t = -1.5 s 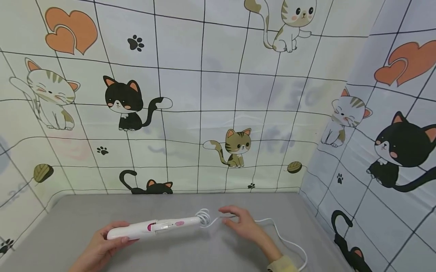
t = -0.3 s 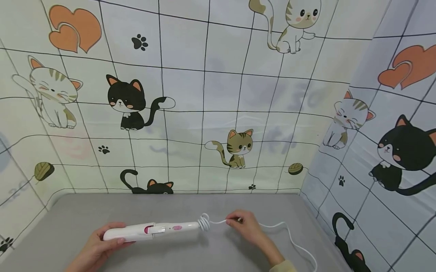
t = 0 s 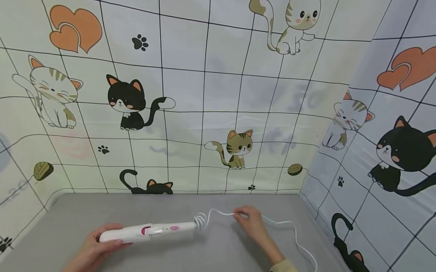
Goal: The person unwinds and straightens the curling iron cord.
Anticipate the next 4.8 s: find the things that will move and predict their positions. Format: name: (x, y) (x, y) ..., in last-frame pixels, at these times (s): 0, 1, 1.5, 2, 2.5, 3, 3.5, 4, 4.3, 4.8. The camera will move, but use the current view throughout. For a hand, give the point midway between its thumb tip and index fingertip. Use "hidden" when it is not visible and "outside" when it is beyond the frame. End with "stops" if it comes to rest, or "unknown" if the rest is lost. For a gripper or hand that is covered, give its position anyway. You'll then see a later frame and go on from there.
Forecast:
white and pink curling iron with cord: (149, 231) (148, 231) (147, 231) (148, 233) (146, 232) (144, 233) (142, 233) (138, 227) stops
right hand: (236, 214) (229, 213) (217, 216) (213, 224) (216, 227) (221, 221) (226, 213) (237, 203) (237, 209) (232, 214)

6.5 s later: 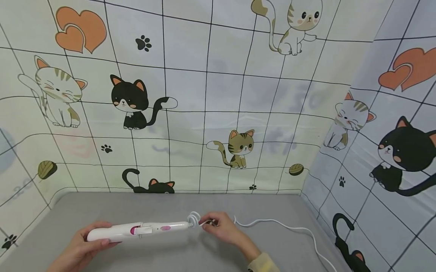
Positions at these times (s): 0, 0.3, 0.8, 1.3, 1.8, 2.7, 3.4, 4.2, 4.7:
white and pink curling iron with cord: (139, 230) (138, 230) (137, 231) (130, 230) (121, 229) (122, 234) (120, 234) (99, 233) (91, 234)
left hand: (111, 235) (110, 235) (109, 236) (102, 237) (91, 239) (92, 242) (89, 243) (69, 243) (59, 241)
right hand: (203, 226) (206, 225) (215, 219) (220, 208) (228, 204) (205, 209) (194, 225) (211, 212) (210, 216)

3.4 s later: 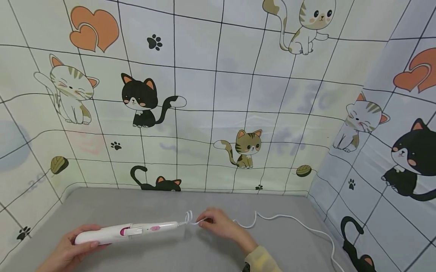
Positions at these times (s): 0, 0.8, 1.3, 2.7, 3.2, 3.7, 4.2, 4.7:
white and pink curling iron with cord: (129, 230) (108, 229) (101, 229) (100, 224) stops
left hand: (99, 238) (80, 237) (71, 235) (75, 225) (77, 225) (71, 222) (68, 223) (106, 221)
right hand: (201, 224) (218, 211) (216, 215) (215, 222) (215, 221) (215, 218) (223, 213) (244, 215)

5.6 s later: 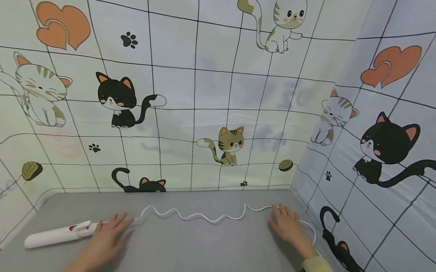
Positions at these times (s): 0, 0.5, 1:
left hand: (133, 232) (130, 238) (127, 240)

